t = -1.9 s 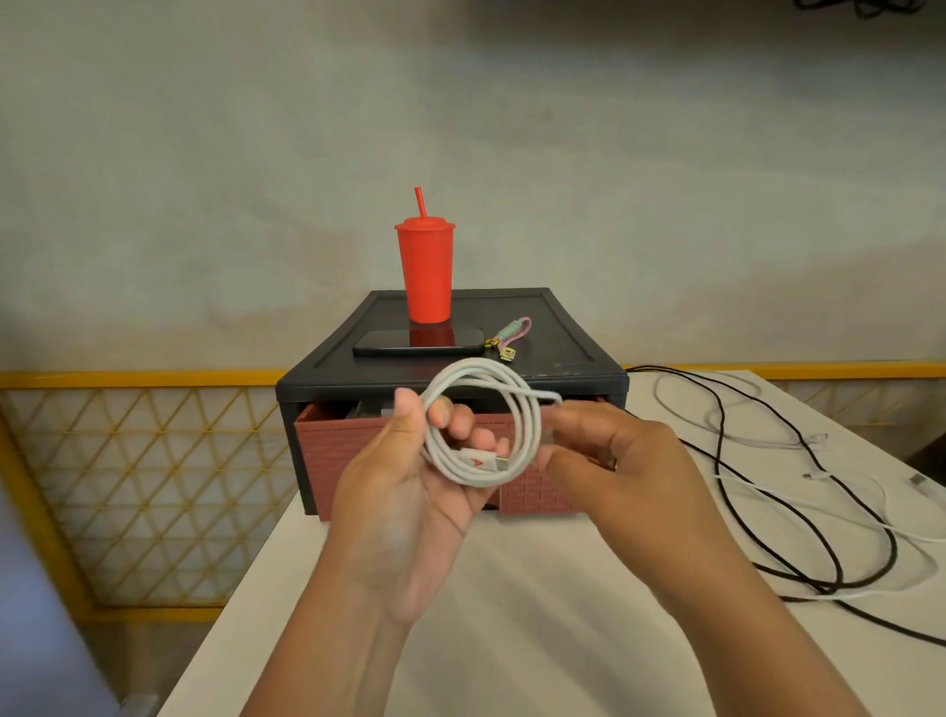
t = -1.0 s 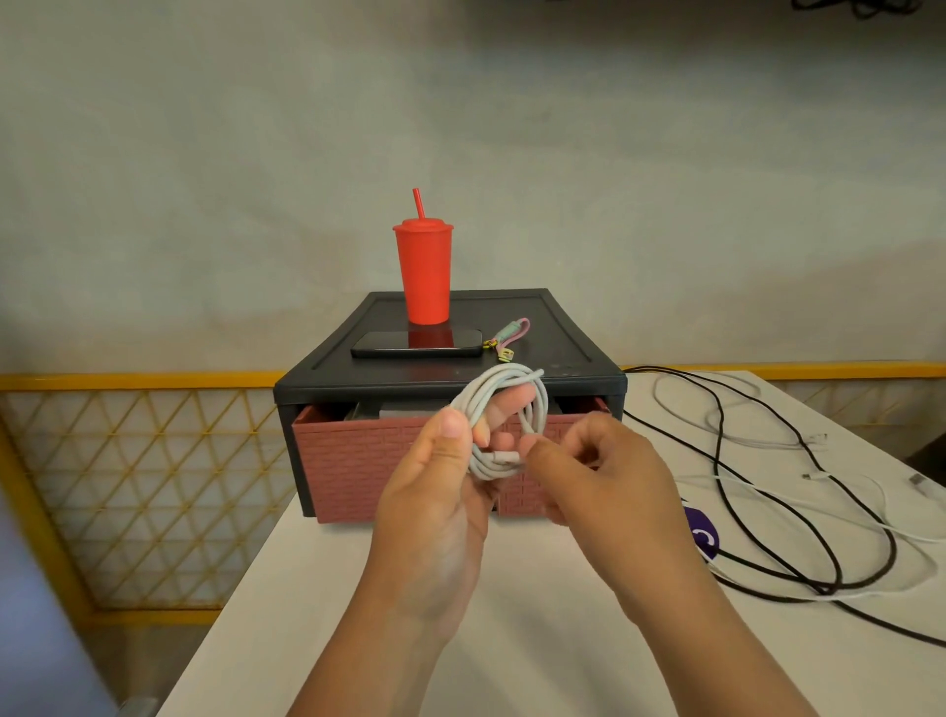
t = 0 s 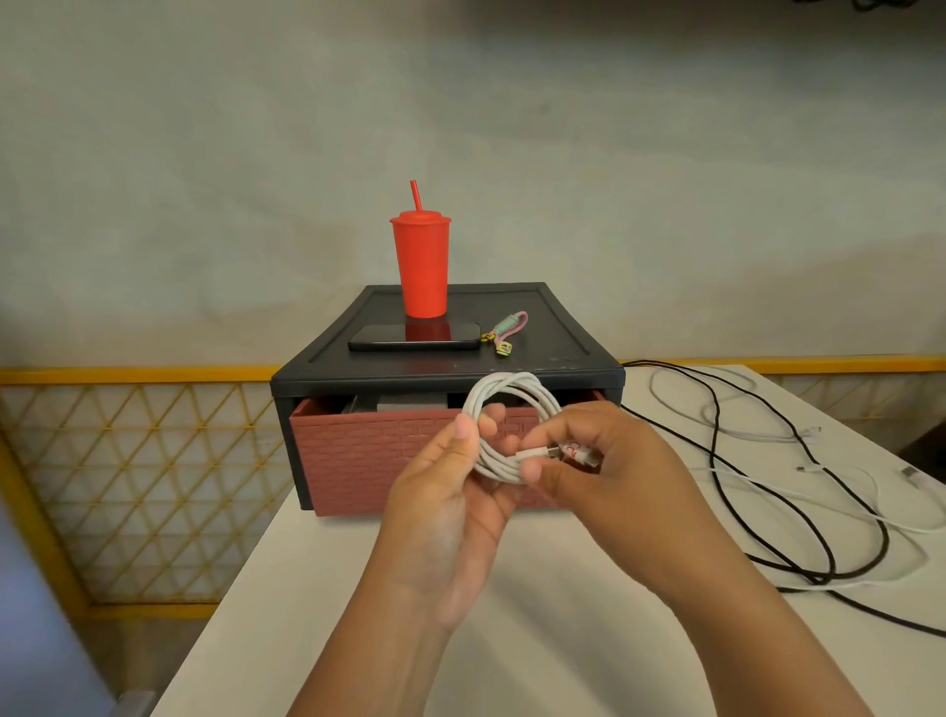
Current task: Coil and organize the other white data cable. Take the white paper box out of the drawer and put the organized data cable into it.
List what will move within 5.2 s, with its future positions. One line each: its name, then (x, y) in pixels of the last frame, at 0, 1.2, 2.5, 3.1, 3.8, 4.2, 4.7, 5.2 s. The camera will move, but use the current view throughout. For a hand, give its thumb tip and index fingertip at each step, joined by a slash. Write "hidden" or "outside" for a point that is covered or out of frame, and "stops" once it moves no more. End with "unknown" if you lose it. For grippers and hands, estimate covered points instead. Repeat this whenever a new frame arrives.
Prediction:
coiled white data cable: (511, 426) (660, 576) (682, 587) stops
red woven plastic drawer: (402, 451) (402, 451) (443, 476) (440, 594) (414, 591) (427, 620) (429, 677) (429, 677)
white paper box: (409, 404) (409, 404) (409, 404) (409, 404) (409, 404) (409, 404) (409, 404) (379, 482)
left hand: (473, 409)/(506, 425) (453, 496)/(461, 487) (407, 471)/(439, 496) (391, 582)/(447, 608) (352, 584)/(417, 613) (362, 618)/(428, 655) (366, 693)/outside (434, 526)/(377, 457)
right hand: (512, 460)/(513, 454) (680, 601)/(677, 590) (599, 369)/(599, 352) (600, 369)/(601, 357) (565, 367)/(598, 373) (567, 368)/(605, 381) (567, 371)/(606, 387) (581, 369)/(604, 379)

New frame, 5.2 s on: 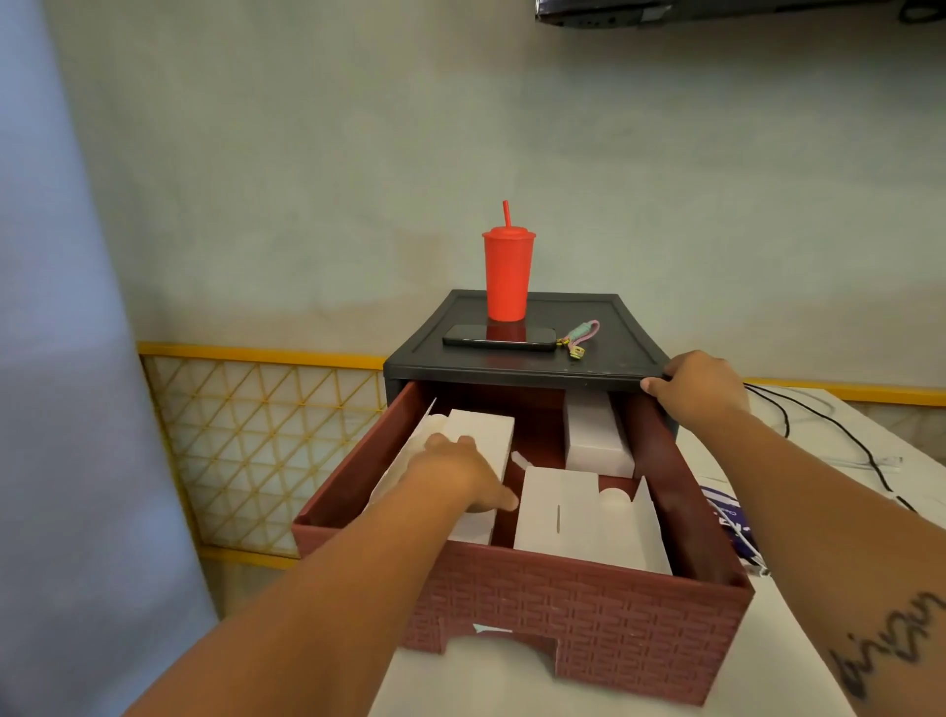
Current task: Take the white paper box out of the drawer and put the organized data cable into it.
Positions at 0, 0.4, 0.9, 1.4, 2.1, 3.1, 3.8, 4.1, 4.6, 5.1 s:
coiled white data cable: (728, 575) (728, 575) (728, 575) (728, 575) (728, 575) (728, 575) (728, 575) (728, 575) (700, 562) (704, 566)
red woven plastic drawer: (525, 574) (525, 574) (525, 574) (521, 575) (522, 520) (530, 453) (524, 443) stops
white paper box: (466, 455) (530, 457) (749, 556) outside outside outside (595, 607) (569, 571) (566, 558) (570, 552)
left hand: (511, 494)/(464, 436) (537, 484)/(520, 408) (638, 637)/(671, 475) (523, 560)/(525, 540) (531, 488)/(530, 490) (525, 422)/(523, 414) (541, 541)/(524, 508) (516, 534)/(500, 522) (503, 539)/(493, 475) (513, 540)/(488, 466)
right hand: (647, 377)/(668, 388) (638, 360)/(652, 377) (833, 502)/(825, 439) outside outside (816, 678)/(839, 622) (624, 565)/(658, 508) (594, 544)/(633, 481) (718, 562)/(725, 541) (730, 568)/(728, 542)

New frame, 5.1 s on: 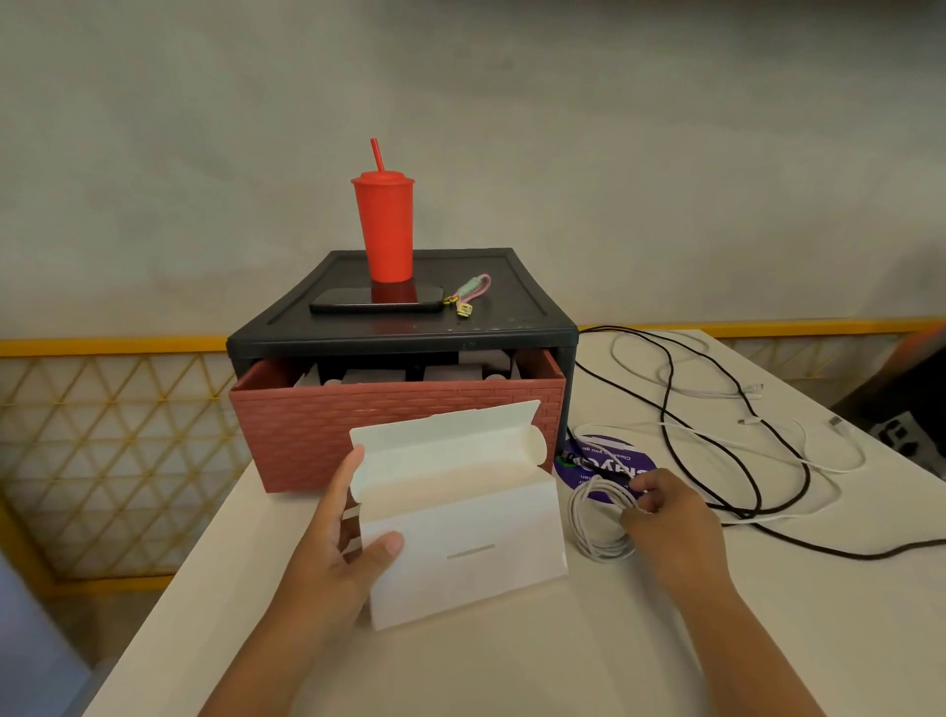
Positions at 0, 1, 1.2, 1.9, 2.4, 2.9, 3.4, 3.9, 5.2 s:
coiled white data cable: (602, 519) (535, 479) (495, 524) (483, 516) hidden hidden hidden hidden hidden
white paper box: (463, 532) (526, 555) (528, 555) (493, 537) (480, 534) (479, 539) (486, 544) (489, 548) (481, 551)
left hand: (400, 529)/(362, 449) (488, 567)/(434, 458) (474, 565)/(435, 462) (434, 544)/(403, 454) (403, 531)/(390, 461) (425, 535)/(394, 464) (426, 544)/(400, 474) (439, 524)/(390, 468) (445, 542)/(424, 477)
right hand: (627, 514)/(624, 489) (566, 473)/(574, 486) (530, 512)/(520, 520) (521, 520)/(523, 506) (528, 512)/(550, 451) (539, 519)/(561, 442) (539, 487)/(553, 441) (515, 506)/(556, 454) (508, 552)/(523, 488)

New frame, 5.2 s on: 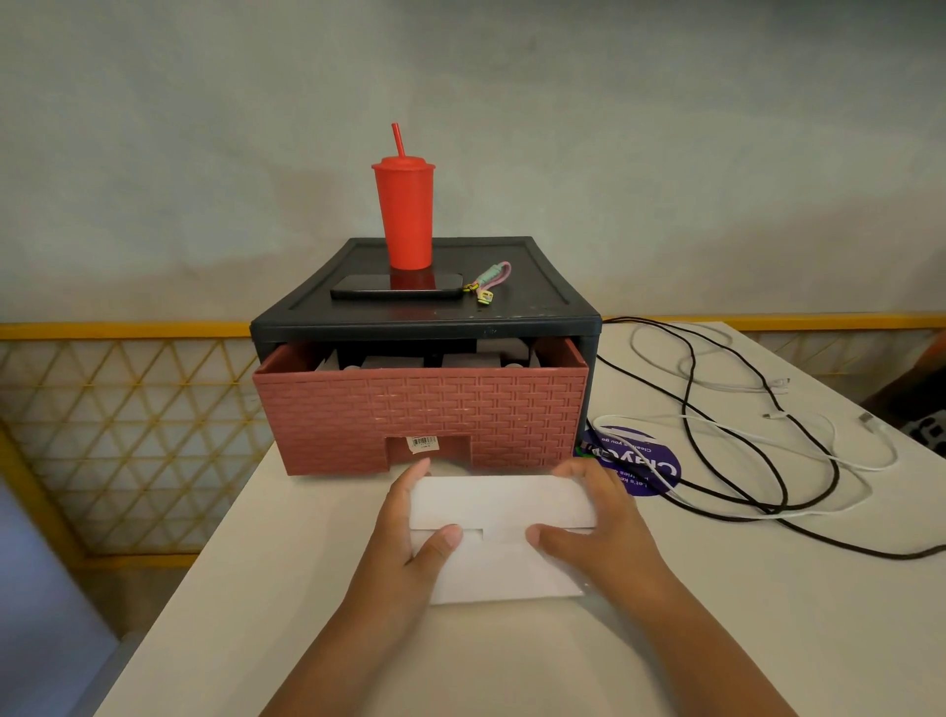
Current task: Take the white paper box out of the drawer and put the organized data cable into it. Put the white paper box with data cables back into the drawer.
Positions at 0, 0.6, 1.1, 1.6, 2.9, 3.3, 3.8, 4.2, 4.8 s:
red woven plastic drawer: (423, 408) (423, 408) (423, 408) (423, 408) (423, 408) (423, 408) (421, 407) (428, 416) (413, 480)
white paper box: (500, 538) (521, 551) (606, 561) (683, 568) (697, 549) (686, 542) (705, 550) stops
left hand: (465, 527)/(444, 462) (506, 578)/(458, 492) (613, 633)/(550, 488) (603, 605)/(598, 546) (614, 610)/(592, 548) (509, 527)/(511, 513) (399, 407)/(424, 429) (392, 403)/(422, 417) (366, 484)/(402, 484)
right hand: (528, 539)/(544, 476) (554, 508)/(567, 501) (668, 697)/(672, 489) (735, 663)/(775, 536) (726, 572)/(752, 487) (684, 545)/(728, 467) (613, 345)/(596, 305) (585, 316)/(575, 305) (586, 316)/(575, 306)

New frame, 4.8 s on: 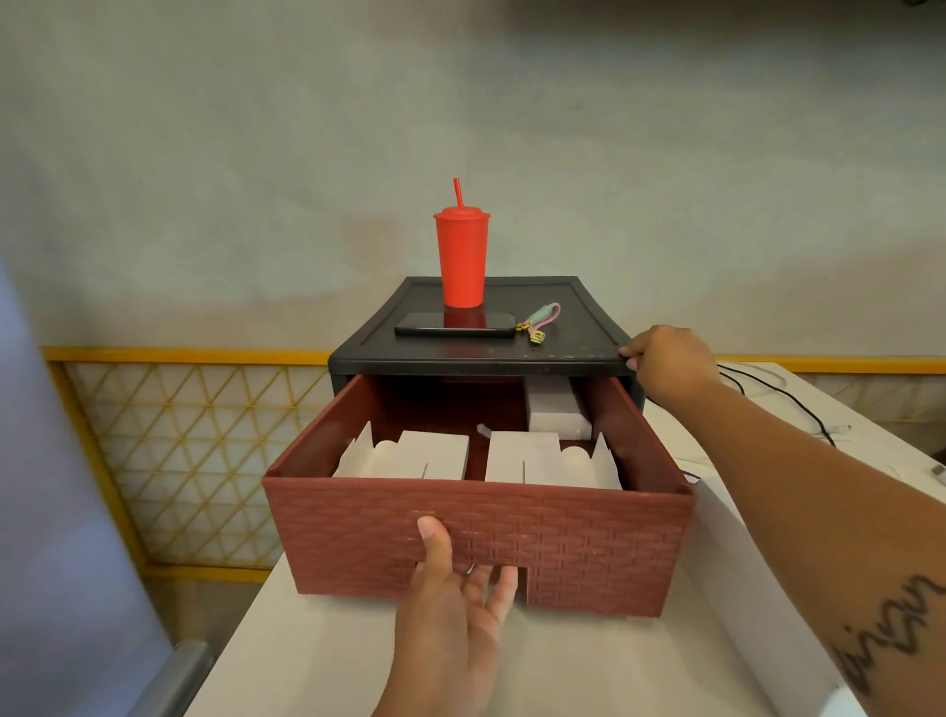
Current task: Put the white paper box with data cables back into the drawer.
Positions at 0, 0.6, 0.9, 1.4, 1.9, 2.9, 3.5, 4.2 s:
red woven plastic drawer: (477, 510) (474, 544) (484, 575) (484, 575) (484, 575) (452, 547) (473, 543) (458, 547)
white paper box: (754, 599) (754, 599) (755, 594) (814, 480) (699, 379) (463, 426) (439, 429) (419, 423)
left hand: (435, 511)/(465, 513) (457, 569)/(482, 603) (548, 614)/(559, 611) (587, 484)/(609, 479) (625, 370)/(554, 227) (323, 410)/(319, 431) (330, 424)/(353, 414) (345, 408)/(360, 400)
right hand: (636, 359)/(624, 349) (681, 446)/(700, 400) (739, 634)/(773, 504) (910, 547)/(912, 445) outside/(839, 257) (466, 406)/(464, 418) (442, 408)/(444, 414) (418, 427)/(432, 425)

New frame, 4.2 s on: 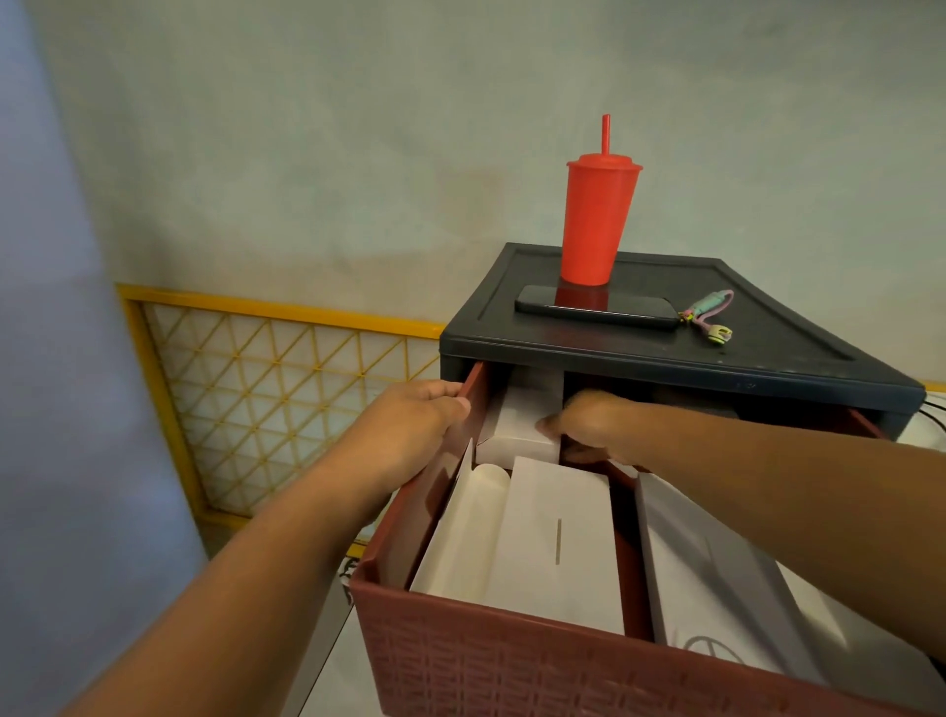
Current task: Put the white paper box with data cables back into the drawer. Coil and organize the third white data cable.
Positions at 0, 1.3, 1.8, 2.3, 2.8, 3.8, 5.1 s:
red woven plastic drawer: (636, 643) outside (716, 577) (675, 495) (680, 501) stops
white paper box: (525, 421) (543, 385) stops
left hand: (463, 402)/(481, 394) (617, 701)/(610, 652) (546, 513)/(554, 548) (559, 444)/(563, 450) (617, 468)/(623, 392) outside outside
right hand: (534, 431)/(548, 429) outside/(831, 605) (913, 575)/(884, 558) (827, 473)/(795, 463) outside outside outside

